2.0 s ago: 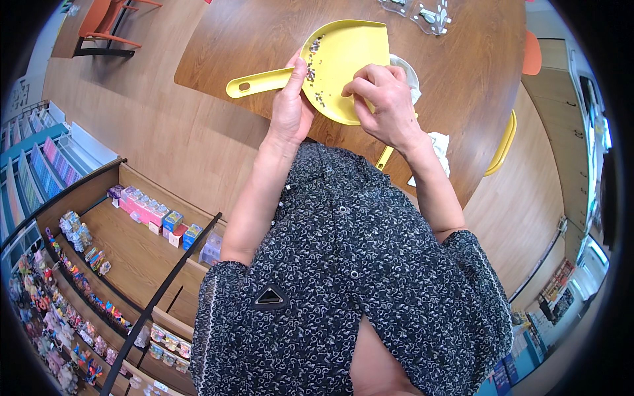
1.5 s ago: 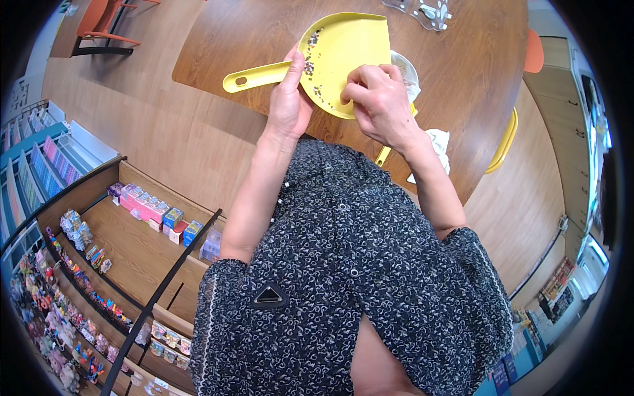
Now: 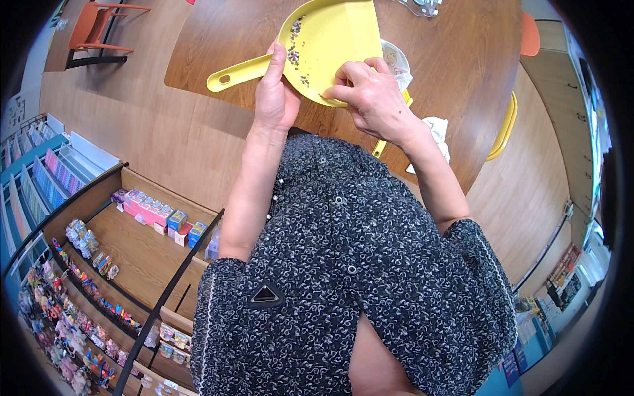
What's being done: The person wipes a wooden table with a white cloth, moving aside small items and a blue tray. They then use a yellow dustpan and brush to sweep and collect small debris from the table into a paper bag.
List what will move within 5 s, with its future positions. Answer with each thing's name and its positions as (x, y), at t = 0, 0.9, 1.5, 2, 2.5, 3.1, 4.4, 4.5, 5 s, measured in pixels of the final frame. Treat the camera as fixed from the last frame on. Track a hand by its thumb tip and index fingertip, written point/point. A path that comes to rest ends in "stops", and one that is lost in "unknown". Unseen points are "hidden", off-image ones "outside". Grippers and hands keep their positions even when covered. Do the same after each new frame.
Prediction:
yellow plastic dustpan: (323, 49) (328, 45) (331, 42) (333, 36) (331, 39) (329, 46) (330, 39) stops
small dark debris bits: (294, 53) (294, 53) (294, 53) (312, 42) (310, 43) (311, 34) stops
left hand: (273, 45)/(297, 34) (283, 39)/(303, 29) (292, 35)/(301, 23) (296, 36)/(308, 25) (295, 37)/(308, 26) (293, 39)/(304, 28) (291, 35)/(305, 26) (293, 34)/(306, 26) (296, 36)/(304, 28)
right hand: (353, 100)/(338, 96) (349, 92)/(332, 89) (392, 79)/(384, 77) (339, 79)/(329, 75) (347, 78)/(332, 72) (357, 77)/(346, 76) (382, 77)/(368, 76) (375, 81)/(358, 80) (392, 78)/(379, 76)

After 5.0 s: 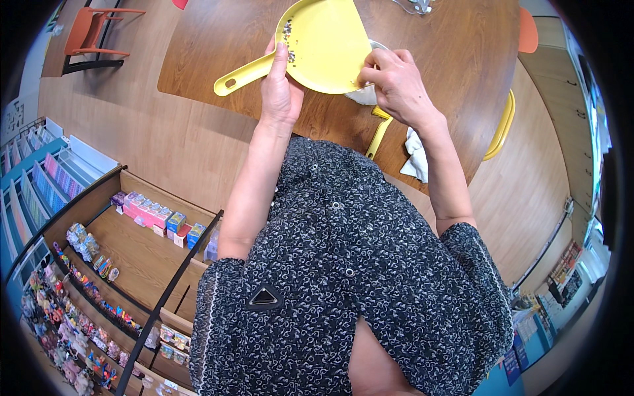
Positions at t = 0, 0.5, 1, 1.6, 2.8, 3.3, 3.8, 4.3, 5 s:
yellow plastic dustpan: (317, 46) (314, 46) (316, 44) (314, 51) (325, 57) (328, 78) (326, 81) (328, 85) (333, 87)
small dark debris bits: (288, 44) (288, 44) (288, 44) (288, 44) (288, 44) (310, 51) (312, 52) (317, 54) (325, 57)
left hand: (280, 43)/(289, 34) (277, 45)/(286, 35) (279, 44)/(288, 33) (276, 47)/(283, 35) (285, 49)/(299, 39) (292, 51)/(310, 42) (295, 52)/(314, 44) (299, 54)/(317, 47) (304, 56)/(322, 53)
right hand: (381, 82)/(368, 81) (376, 79)/(364, 81) (348, 88)/(335, 89) (392, 77)/(380, 75) (356, 72)/(346, 64) (330, 71)/(315, 59) (332, 76)/(316, 66) (332, 81)/(316, 70) (341, 85)/(326, 78)

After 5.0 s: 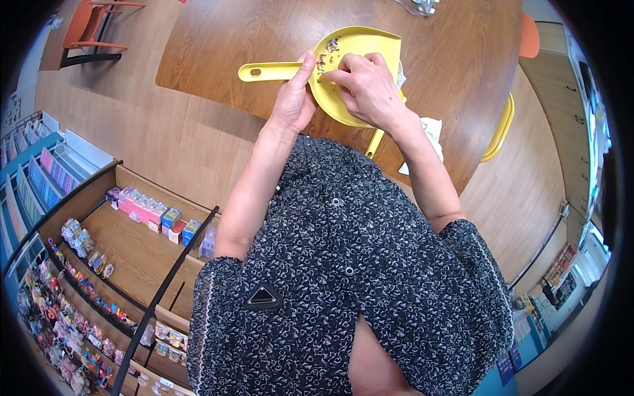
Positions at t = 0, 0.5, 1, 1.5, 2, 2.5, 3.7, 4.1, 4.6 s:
yellow plastic dustpan: (335, 85) (331, 82) (332, 71) (334, 71) (334, 83) stops
right hand: (343, 83)/(328, 75) (340, 77)/(327, 69) (339, 95)/(324, 89) (343, 92)/(327, 83) (344, 84)/(329, 73) (352, 66)/(341, 53) (369, 65)/(355, 49) (347, 75)/(331, 59) (350, 73)/(337, 59)

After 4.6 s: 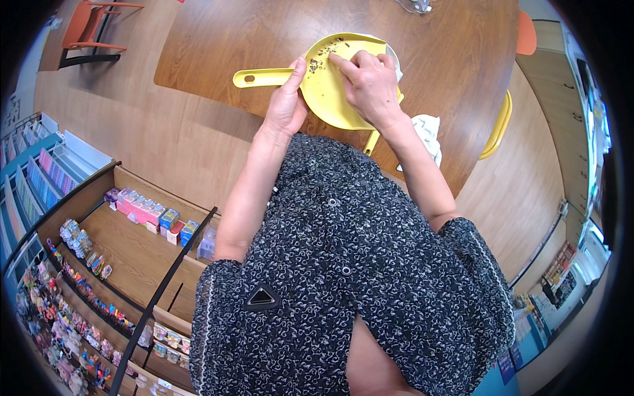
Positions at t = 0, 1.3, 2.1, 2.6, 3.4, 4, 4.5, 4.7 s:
yellow plastic dustpan: (335, 81) (331, 86) (331, 88) (331, 88) (330, 88) (328, 87) (316, 94) (324, 88)
small dark debris bits: (321, 57) (319, 63) (312, 69) (317, 68) (316, 68) (313, 69) stops
right hand: (347, 72)/(334, 58) (360, 71)/(354, 59) (325, 77)/(321, 60) (357, 70)/(356, 52) (348, 74)/(349, 54) (354, 70)/(356, 53) (314, 83)/(313, 59) (329, 75)/(328, 54)

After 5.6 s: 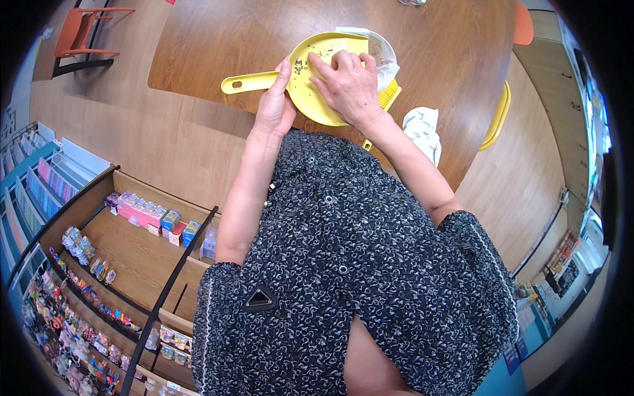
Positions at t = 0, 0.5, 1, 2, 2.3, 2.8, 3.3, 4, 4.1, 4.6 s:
right hand: (317, 79)/(316, 58) (331, 78)/(332, 57) (347, 72)/(347, 54) (333, 69)/(328, 57) (330, 82)/(325, 73) (348, 82)/(343, 72) (337, 74)/(331, 60) (324, 63)/(320, 48) (333, 60)/(330, 45) (321, 74)/(317, 58)

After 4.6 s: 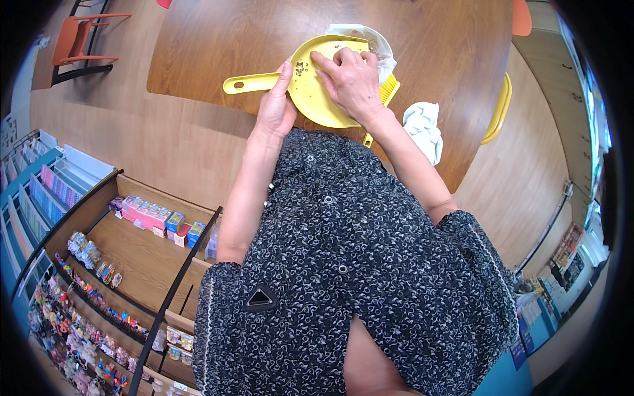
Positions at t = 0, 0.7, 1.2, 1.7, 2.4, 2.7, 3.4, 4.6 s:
small dark debris bits: (300, 67) (300, 67) (300, 67) (300, 67) (300, 67) (298, 65) (305, 56) (308, 54)
right hand: (323, 73)/(318, 57) (338, 58)/(336, 43) (354, 62)/(353, 48) (330, 68)/(325, 54) (317, 72)/(311, 59) (314, 85)/(307, 75) (321, 73)/(317, 57) (340, 57)/(335, 46)

